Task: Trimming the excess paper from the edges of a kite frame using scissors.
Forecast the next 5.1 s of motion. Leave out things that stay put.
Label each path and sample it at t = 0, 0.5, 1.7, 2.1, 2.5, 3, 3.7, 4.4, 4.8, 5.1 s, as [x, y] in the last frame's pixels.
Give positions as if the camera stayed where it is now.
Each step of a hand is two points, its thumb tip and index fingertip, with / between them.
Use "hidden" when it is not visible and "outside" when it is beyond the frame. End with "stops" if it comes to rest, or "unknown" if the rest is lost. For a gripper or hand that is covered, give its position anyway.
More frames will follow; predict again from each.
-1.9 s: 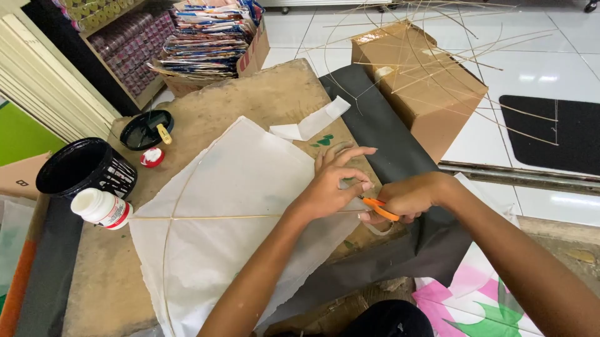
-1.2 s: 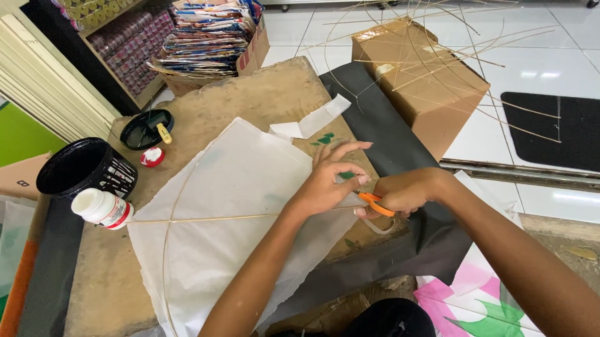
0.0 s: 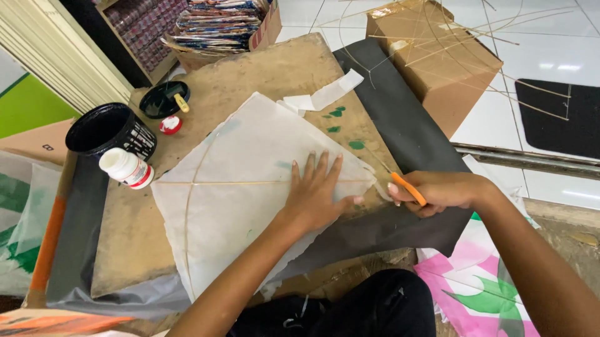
white paper kite with bamboo frame: [248, 183] [256, 194] [256, 218] [256, 214] [254, 216] [257, 213] [263, 213] stops
orange-handled scissors: [397, 179] [440, 231] outside outside outside [355, 332] [346, 308] [348, 302] stops
left hand: [361, 197]/[340, 159] [346, 250]/[362, 211] [318, 306]/[324, 323] [329, 283]/[335, 293] [329, 279]/[331, 287] [336, 280]/[338, 294] [321, 282]/[332, 296] [334, 290]/[337, 301] [340, 291]/[341, 303] [341, 293]/[344, 301]
right hand: [385, 195]/[406, 205] [431, 246]/[407, 240] outside outside outside outside [339, 307]/outside [333, 302]/outside [338, 302]/outside [335, 311]/outside

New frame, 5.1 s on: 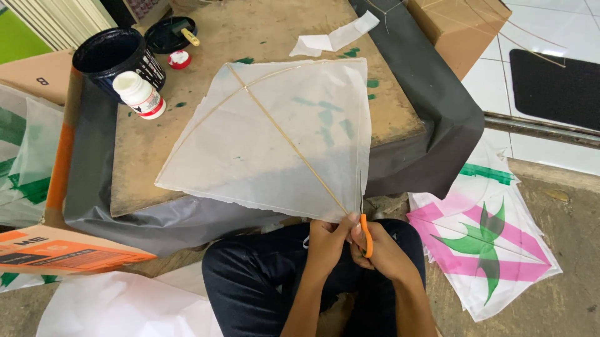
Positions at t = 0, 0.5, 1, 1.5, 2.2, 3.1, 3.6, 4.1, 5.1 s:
orange-handled scissors: [363, 219] [366, 220] [366, 219] [367, 219] [375, 220] [371, 219] [372, 218] [369, 215] [367, 216]
left hand: [355, 213]/[357, 221] [358, 217]/[362, 220] [359, 217]/[363, 220] [342, 210]/[341, 228] [332, 231]/[341, 231] [340, 228]/[353, 200] [341, 215]/[349, 205] [333, 192]/[328, 197] [335, 194]/[329, 196]
right hand: [353, 224]/[367, 259] [357, 222]/[370, 261] [358, 223]/[370, 255] [357, 222]/[356, 246] [366, 221]/[360, 247] [362, 220]/[364, 256] [364, 218]/[368, 254] [362, 217]/[358, 249] [355, 218]/[369, 245]

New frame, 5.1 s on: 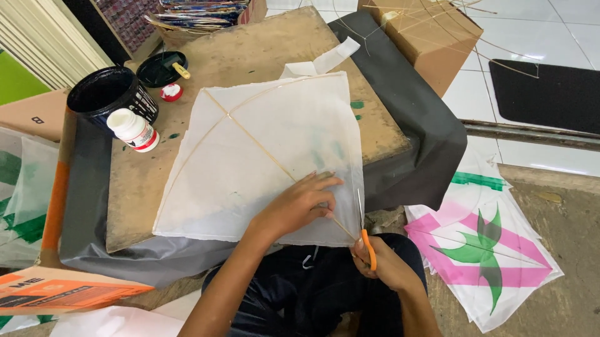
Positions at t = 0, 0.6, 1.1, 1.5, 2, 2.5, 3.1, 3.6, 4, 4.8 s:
left hand: [332, 214]/[326, 216] [357, 185]/[364, 179] [364, 182]/[367, 187] stops
right hand: [354, 237]/[369, 263] [357, 239]/[359, 263] [359, 237]/[356, 258] [361, 234]/[361, 261] [362, 234]/[359, 258] [362, 232]/[369, 260] [361, 235]/[361, 258] [355, 238]/[370, 261] [356, 236]/[361, 259] [366, 226]/[361, 256]

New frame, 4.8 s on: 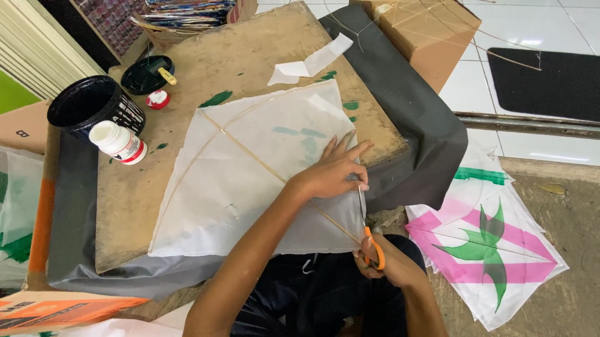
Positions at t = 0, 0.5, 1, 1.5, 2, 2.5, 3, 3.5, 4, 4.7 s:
right hand: [366, 235]/[362, 265] [363, 237]/[364, 264] [365, 236]/[366, 265] [366, 231]/[376, 263] [365, 234]/[370, 262] [367, 233]/[376, 265] [368, 232]/[382, 265] [365, 232]/[381, 269] [365, 230]/[381, 258] [365, 229]/[381, 260]

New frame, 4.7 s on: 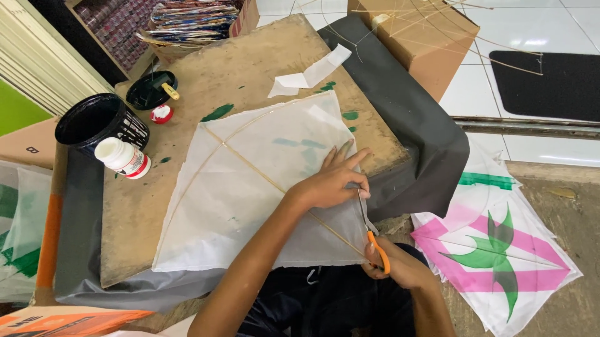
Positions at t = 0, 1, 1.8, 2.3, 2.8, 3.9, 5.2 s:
left hand: [368, 195]/[363, 202] [354, 166]/[372, 161] [357, 160]/[371, 157] [359, 169]/[372, 158] [350, 186]/[353, 159] [347, 202]/[358, 173] [347, 199]/[357, 182]
right hand: [367, 241]/[384, 272] [363, 240]/[384, 261] [359, 234]/[378, 252] [361, 242]/[376, 267] [361, 245]/[379, 267] [357, 241]/[362, 268] [360, 251]/[368, 274]

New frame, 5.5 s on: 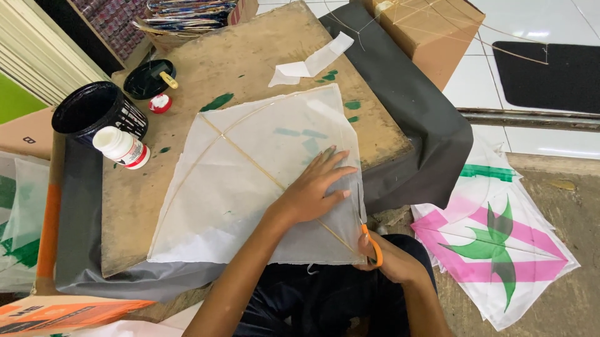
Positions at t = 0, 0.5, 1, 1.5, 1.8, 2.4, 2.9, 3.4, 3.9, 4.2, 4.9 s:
orange-handled scissors: [365, 230] [365, 228] [363, 228] [362, 228] [362, 226] [362, 228] [363, 224] [363, 223] [361, 224] [365, 228] [379, 229]
right hand: [359, 229]/[340, 234] [358, 228]/[356, 245] [359, 228]/[349, 248] [354, 227]/[369, 247] [355, 226]/[365, 254] [353, 233]/[368, 254] [356, 227]/[362, 264] [356, 222]/[364, 242] [353, 231]/[360, 257] [358, 235]/[345, 247] [363, 239]/[366, 243]

